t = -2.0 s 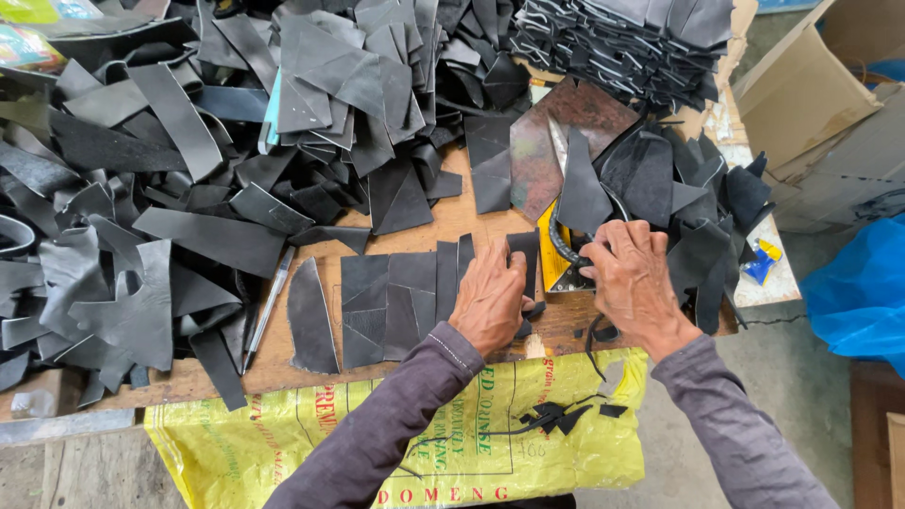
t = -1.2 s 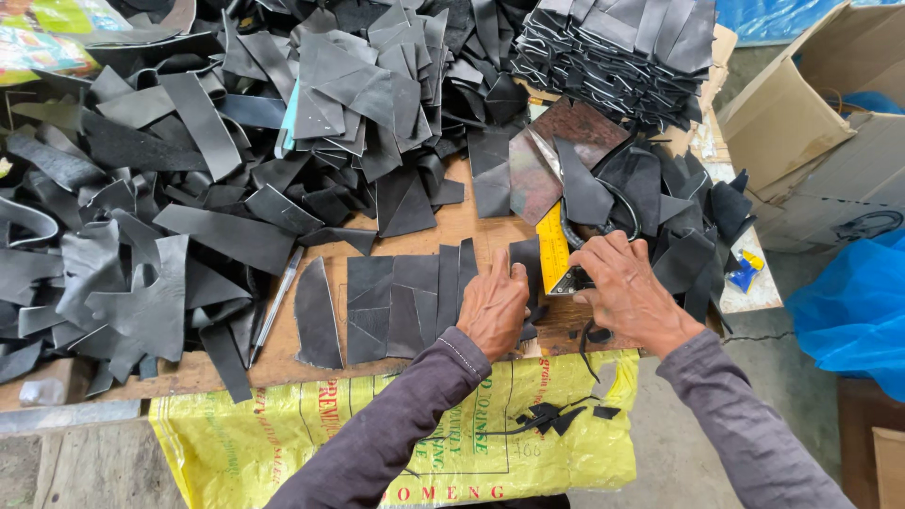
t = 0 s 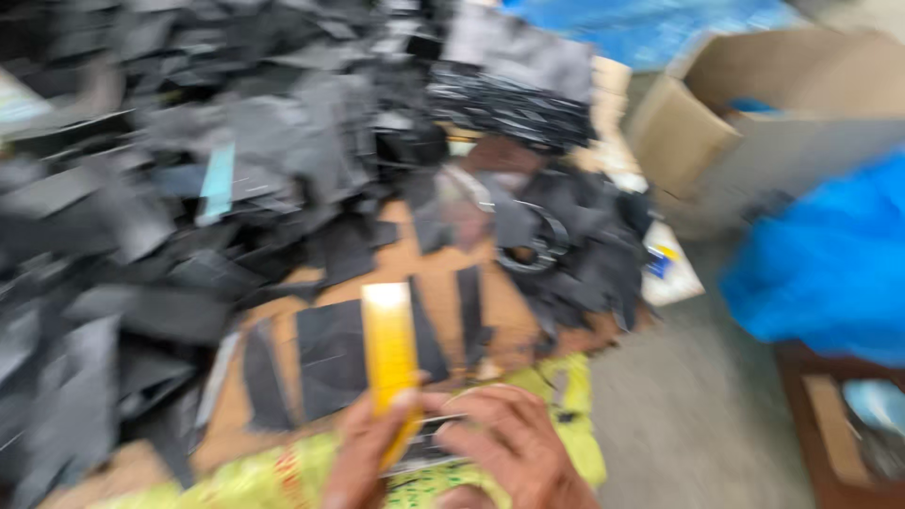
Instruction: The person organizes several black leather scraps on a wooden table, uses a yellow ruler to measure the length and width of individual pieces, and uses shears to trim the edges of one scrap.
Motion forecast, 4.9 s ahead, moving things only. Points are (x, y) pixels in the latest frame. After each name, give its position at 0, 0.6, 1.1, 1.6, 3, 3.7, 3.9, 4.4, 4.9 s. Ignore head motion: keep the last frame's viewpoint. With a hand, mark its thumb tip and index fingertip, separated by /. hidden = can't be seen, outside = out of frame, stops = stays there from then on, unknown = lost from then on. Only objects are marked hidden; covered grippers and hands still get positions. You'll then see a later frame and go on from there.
yellow try-square ruler: (392, 368) (396, 415) (376, 413) (342, 390) (476, 361) (479, 363) (481, 358) (476, 348) (476, 347)
left hand: (403, 403)/(416, 385) (401, 451)/(417, 446) (394, 470)/(403, 453) (355, 463)/(360, 430) (476, 408)/(487, 412) (474, 413)/(490, 415) (477, 414)/(498, 421) (476, 400)/(492, 412) (474, 398)/(488, 409)
right hand: (440, 500)/(435, 439) outside (491, 501)/(484, 482) (500, 367)/(484, 334) (492, 314)/(449, 289) (499, 323)/(460, 290) (506, 316)/(470, 283) (492, 315)/(471, 298) (476, 335)/(466, 303)

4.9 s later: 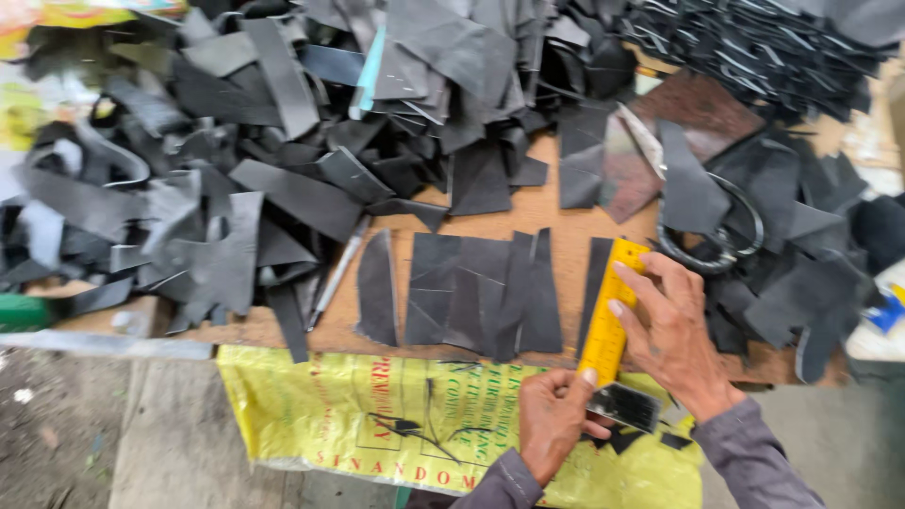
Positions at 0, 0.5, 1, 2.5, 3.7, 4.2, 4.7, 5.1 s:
left hand: (589, 369)/(599, 384) (591, 382)/(611, 397) (585, 368)/(600, 383) (587, 368)/(598, 384) (588, 371)/(600, 389) (583, 369)/(597, 381) stops

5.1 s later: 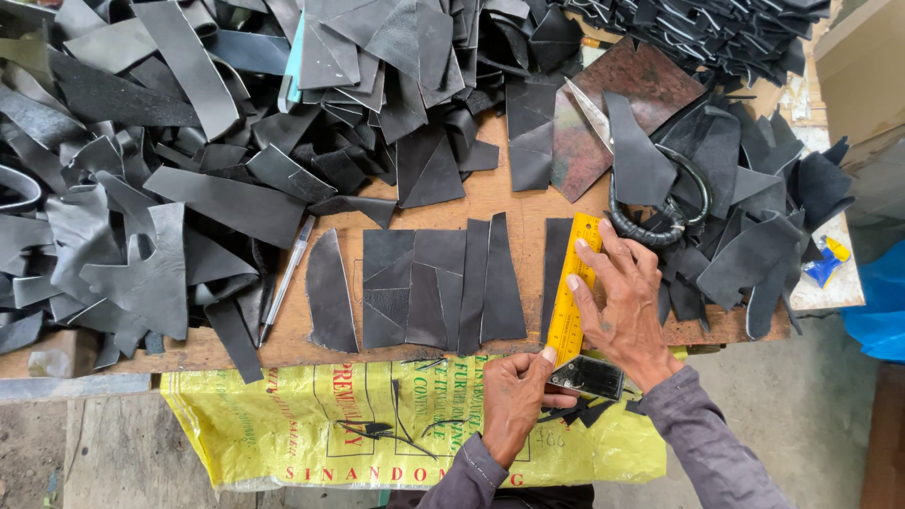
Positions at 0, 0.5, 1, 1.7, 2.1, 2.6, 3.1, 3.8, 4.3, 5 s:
yellow try-square ruler: (571, 294) (571, 293) (568, 298) (567, 295) (563, 294) (546, 294) (567, 296) stops
light blue utility knife: (293, 65) (293, 65) (293, 65) (293, 65) (293, 65) (293, 65) (293, 65) (293, 65) (280, 13) (391, 183)
left hand: (548, 350)/(563, 361) (548, 347)/(563, 363) (545, 351)/(559, 367) (544, 349)/(558, 370) (543, 350)/(547, 365) (515, 369)/(530, 373) (525, 373)/(529, 356) (273, 33)/(259, 35) (289, 64)/(267, 42) (391, 215)/(400, 202)
right hand: (573, 283)/(582, 249) (564, 295)/(583, 247) (559, 300)/(577, 251) (560, 335)/(579, 237) (562, 324)/(576, 229) (545, 322)/(556, 227) (556, 320)/(579, 219) (550, 322)/(566, 215) (550, 324)/(568, 215) (555, 325)/(571, 225)

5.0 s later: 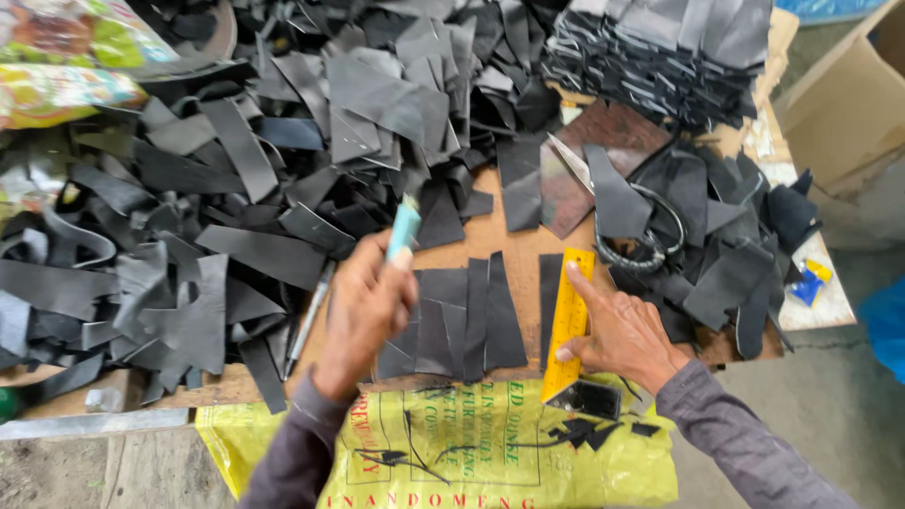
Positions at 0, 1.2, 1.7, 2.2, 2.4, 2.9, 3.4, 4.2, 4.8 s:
light blue utility knife: (403, 233) (554, 291) (556, 288) (555, 290) (554, 296) (547, 337) (538, 398) (552, 287) (556, 287)
left hand: (403, 261)/(411, 249) (558, 293)/(561, 288) (558, 296)/(555, 306) (558, 304)/(556, 308) (556, 312)/(556, 312) (549, 350)/(551, 352) (538, 420)/(539, 403) (553, 290)/(554, 290) (558, 294)/(558, 303)
right hand: (564, 355)/(571, 260) (573, 358)/(570, 265) (575, 359)/(569, 264) (581, 357)/(569, 259) (588, 359)/(567, 263) (566, 361)/(568, 264) (560, 366)/(569, 269) (573, 362)/(570, 265) (577, 361)/(567, 263)

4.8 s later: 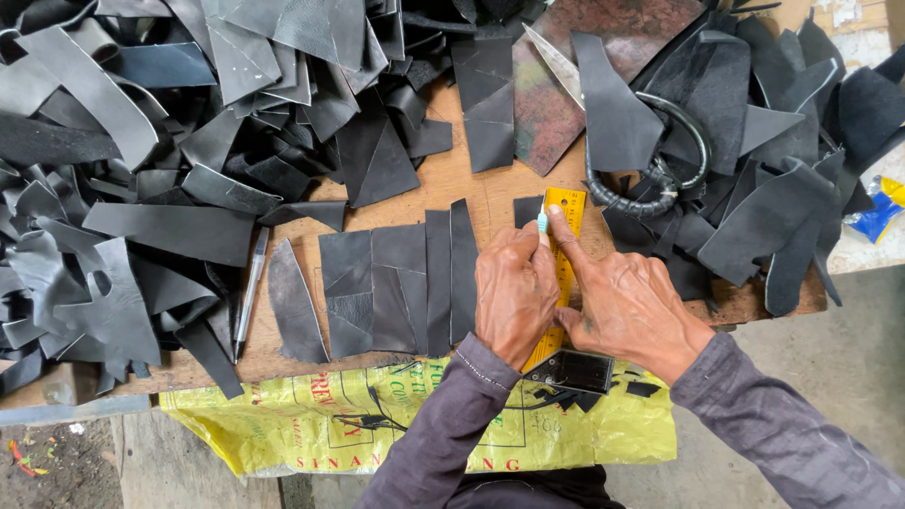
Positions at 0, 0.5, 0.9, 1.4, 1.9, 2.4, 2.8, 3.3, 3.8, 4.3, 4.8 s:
yellow try-square ruler: (559, 280) (560, 279) (559, 279) (554, 279) (551, 285) (552, 285) (551, 285) (553, 286) (596, 256) (604, 180) (548, 58)
light blue utility knife: (542, 228) (543, 229) (539, 239) (532, 292) (525, 298) (498, 378) (497, 361) (501, 360) (492, 343) (456, 64) (414, 117)
left hand: (541, 240)/(542, 250) (545, 254)/(544, 257) (541, 265)/(543, 263) (533, 317)/(536, 311) (528, 319)/(531, 314) (523, 374)/(517, 376) (523, 364)/(521, 364) (527, 365)/(524, 362) (527, 349)/(523, 334) (450, 86)/(440, 69) (510, 143)/(509, 125)
right hand: (567, 314)/(555, 196) (576, 309)/(560, 194) (574, 310)/(560, 196) (558, 313)/(538, 208) (553, 315)/(537, 219) (549, 320)/(555, 203) (545, 321)/(582, 200) (543, 315)/(581, 188) (582, 300)/(613, 202) (606, 209)/(625, 135) (559, 112)/(568, 57)

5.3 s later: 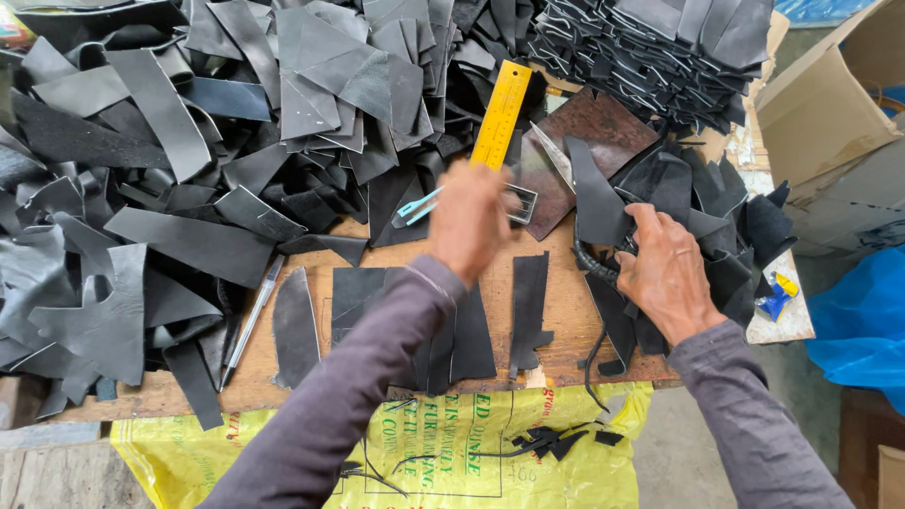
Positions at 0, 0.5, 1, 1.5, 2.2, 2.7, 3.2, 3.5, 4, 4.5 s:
large black-handled shears: (597, 209) (674, 236) (824, 180) (577, 395) (672, 433) (645, 508) (603, 483) outside (542, 493) (549, 484)
narrow black leather strip: (527, 311) (527, 341) (448, 371) (450, 446) (479, 494) (468, 455) (375, 452) (393, 447) (403, 468) (407, 463)
tapered black leather scrap: (597, 202) (662, 209) (556, 271) stops
left hand: (504, 198)/(510, 175) (550, 268)/(554, 263) (481, 329)/(476, 286) (502, 381)/(501, 345) (468, 367)/(476, 347) (539, 407)/(534, 361) (504, 387)/(495, 336) (505, 391)/(505, 334) (514, 411)/(516, 348) (518, 413)/(519, 347)
right hand: (622, 257)/(632, 210) (731, 256)/(747, 176) (843, 247)/(860, 173) (540, 407)/(560, 382) (594, 395)/(631, 370) (553, 405)/(587, 402) outside/(590, 504) outside (530, 494)/(548, 497) (550, 502)/(555, 505)

